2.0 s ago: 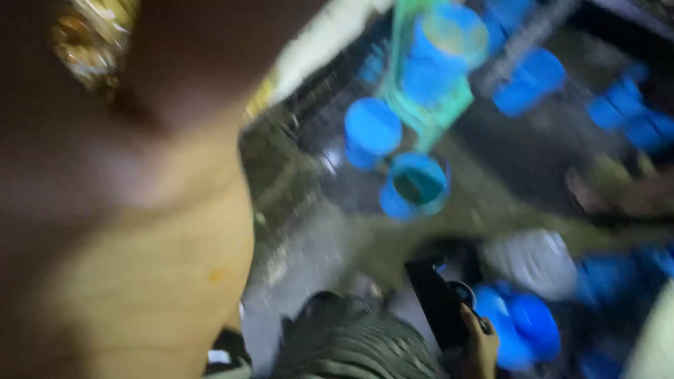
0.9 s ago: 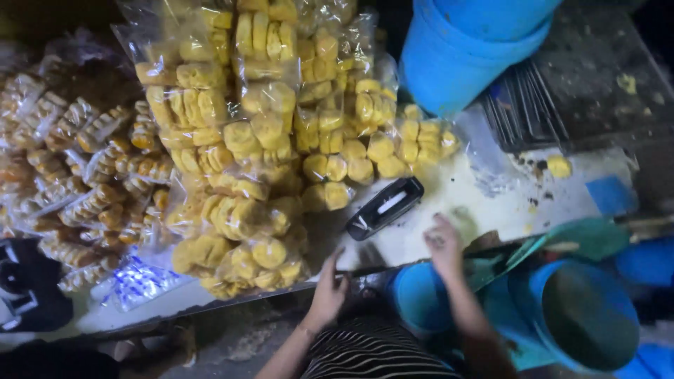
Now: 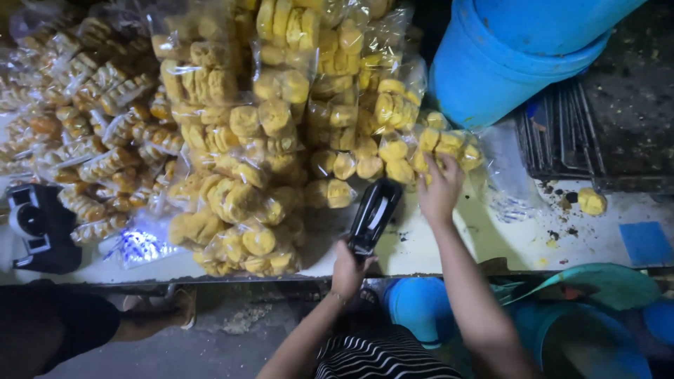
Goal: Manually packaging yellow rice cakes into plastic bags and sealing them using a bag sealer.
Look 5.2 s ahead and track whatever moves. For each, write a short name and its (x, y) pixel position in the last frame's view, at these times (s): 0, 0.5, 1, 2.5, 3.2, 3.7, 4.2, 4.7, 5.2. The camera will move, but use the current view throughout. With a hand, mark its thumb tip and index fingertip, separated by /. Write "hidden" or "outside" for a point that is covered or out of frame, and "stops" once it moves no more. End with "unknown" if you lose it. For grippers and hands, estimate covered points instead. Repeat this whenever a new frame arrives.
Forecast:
small bag of yellow cakes: (437, 149) (367, 296) (298, 350) (344, 327) (359, 301) (453, 264) (465, 203) stops
small bag of yellow cakes: (469, 154) (469, 154) (469, 154) (469, 154) (469, 154) (469, 154) (477, 149) (339, 318) (345, 345)
left hand: (377, 256)/(352, 239) (351, 276)/(356, 260) (322, 317)/(323, 321) (338, 305)/(332, 305) (352, 273)/(349, 278) (358, 291)/(351, 275) (335, 304)/(346, 298) (333, 288)/(338, 291) (357, 328)/(359, 323)
right hand: (419, 175)/(423, 159) (419, 262)/(411, 269) (326, 339)/(321, 335) (358, 291)/(376, 281) (370, 274)/(372, 272) (438, 278)/(455, 260) (494, 156)/(490, 151) (366, 308)/(368, 290) (356, 320)/(352, 315)

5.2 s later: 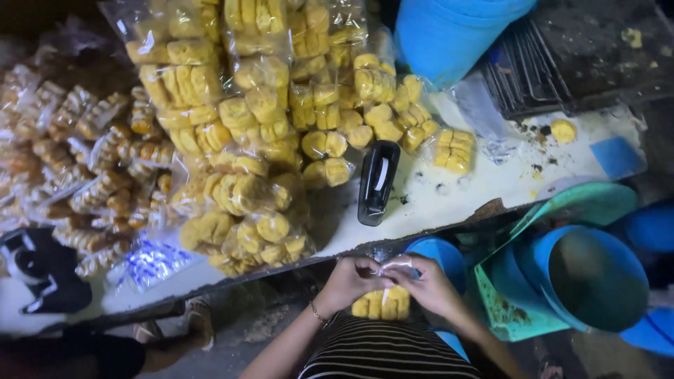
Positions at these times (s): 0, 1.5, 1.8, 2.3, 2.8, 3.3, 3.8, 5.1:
small bag of yellow cakes: (381, 299) (362, 268) (369, 265) (451, 237) (467, 109) stops
small bag of yellow cakes: (417, 126) (417, 126) (417, 126) (417, 126) (421, 128) (454, 177) (384, 257) (350, 280)
left hand: (390, 278)/(390, 274) (355, 245)/(349, 244) (363, 238)/(357, 234) (425, 214)/(418, 205) (418, 153)/(419, 154) (456, 167)/(452, 181) (362, 226)/(367, 233) (357, 270)/(354, 248)
right hand: (387, 272)/(382, 269) (371, 213)/(377, 214) (373, 236)/(375, 236) (447, 228)/(448, 202) (489, 152)/(483, 157) (463, 176)/(471, 167) (395, 239)/(388, 234) (361, 267)/(360, 261)

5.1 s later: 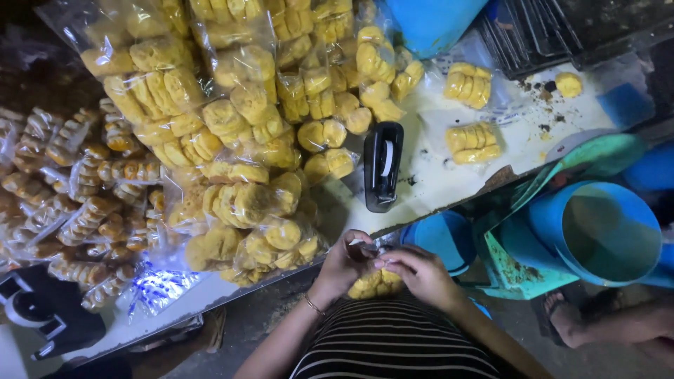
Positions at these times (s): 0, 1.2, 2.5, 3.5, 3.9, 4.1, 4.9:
small bag of yellow cakes: (473, 142) (473, 142) (466, 212) (372, 281) (379, 280) (382, 271) (437, 234)
small bag of yellow cakes: (375, 279) (420, 246) (469, 109) stops
left hand: (383, 269)/(375, 246) (405, 224)/(403, 220) (458, 151)/(461, 161) (370, 274)/(382, 262) (374, 273)/(371, 270) (376, 252)/(368, 250) (434, 219)/(430, 222)
right hand: (386, 265)/(384, 259) (417, 225)/(418, 221) (489, 179)/(486, 180) (385, 263)/(389, 255) (383, 262)/(380, 261) (386, 237)/(398, 235) (436, 211)/(433, 196)

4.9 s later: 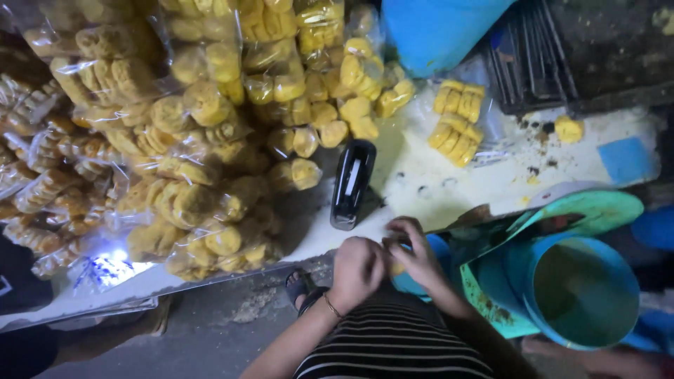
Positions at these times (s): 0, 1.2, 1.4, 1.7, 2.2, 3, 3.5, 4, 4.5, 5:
small bag of yellow cakes: (394, 264) (411, 176) (413, 162) stops
small bag of yellow cakes: (361, 69) (351, 159) (335, 263) (313, 292) (304, 315) (355, 287) (360, 275) (402, 260) (449, 259) (409, 120)
small bag of yellow cakes: (395, 93) (395, 93) (395, 93) (395, 93) (395, 93) (395, 93) (395, 93) (395, 93) (377, 91) (388, 138)
left hand: (381, 254)/(375, 255) (326, 219)/(306, 195) (311, 239)/(307, 255) (288, 256)/(299, 264) (307, 303)/(310, 294) (347, 271)/(344, 273) (341, 264)/(337, 266) (393, 252)/(394, 263) (423, 101)/(433, 88) (386, 94)/(379, 104)
right hand: (388, 244)/(389, 227) (376, 130)/(380, 137) (345, 220)/(354, 224) (318, 278)/(314, 257) (315, 289)/(309, 285) (354, 264)/(354, 268) (338, 218)/(341, 215) (399, 240)/(404, 225) (465, 255)/(469, 237) (428, 106)/(427, 98)

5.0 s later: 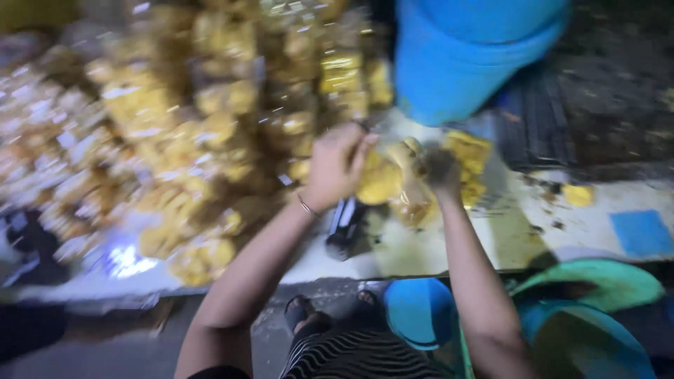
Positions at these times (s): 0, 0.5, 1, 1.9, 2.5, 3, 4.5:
small bag of yellow cakes: (411, 163) (392, 147) stops
small bag of yellow cakes: (377, 179) (323, 290) (249, 348) (290, 337) (326, 311) (361, 306) (433, 164)
small bag of yellow cakes: (362, 156) (362, 156) (362, 156) (362, 156) (362, 156) (362, 156) (285, 333)
left hand: (370, 141)/(364, 148) (306, 256)/(306, 266) (266, 313)/(268, 320) (284, 327)/(283, 324) (318, 287)/(307, 294) (344, 280)/(342, 286) (284, 291)/(279, 312)
right hand: (429, 153)/(430, 146) (343, 252)/(338, 262) (250, 338)/(246, 333) (306, 332)/(293, 319) (332, 240)/(340, 245) (356, 285)/(359, 278) (279, 318)/(281, 318)

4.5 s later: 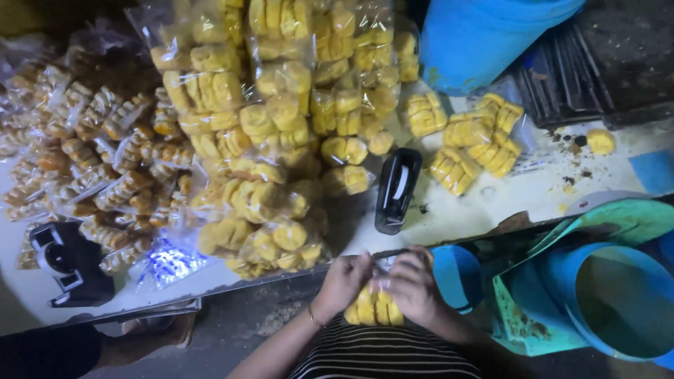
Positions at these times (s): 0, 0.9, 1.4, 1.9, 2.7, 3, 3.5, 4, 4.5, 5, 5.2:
small bag of yellow cakes: (374, 303) (391, 303) (419, 298) (433, 284) (407, 299) (386, 289) (384, 278) (414, 254) (422, 133) stops
small bag of yellow cakes: (347, 180) (347, 180) (347, 180) (347, 180) (347, 180) (347, 180) (347, 180) (347, 180) (380, 192) (396, 268) (382, 298)
left hand: (375, 261)/(370, 283) (390, 293)/(393, 266) (427, 274)/(432, 271) (448, 277)/(450, 274) (397, 279)/(397, 289) (377, 270)/(370, 269) (375, 259)/(369, 256) (392, 215)/(391, 209) (400, 172)/(394, 166) (374, 237)/(379, 242) (382, 257)/(384, 258)
right hand: (379, 286)/(379, 286) (402, 289)/(413, 279) (429, 286)/(423, 283) (443, 255)/(441, 246) (402, 276)/(401, 285) (395, 235)/(410, 225) (395, 247)/(399, 246) (417, 254)/(426, 220) (382, 187)/(380, 166) (396, 252)/(394, 244) (384, 281)/(379, 280)

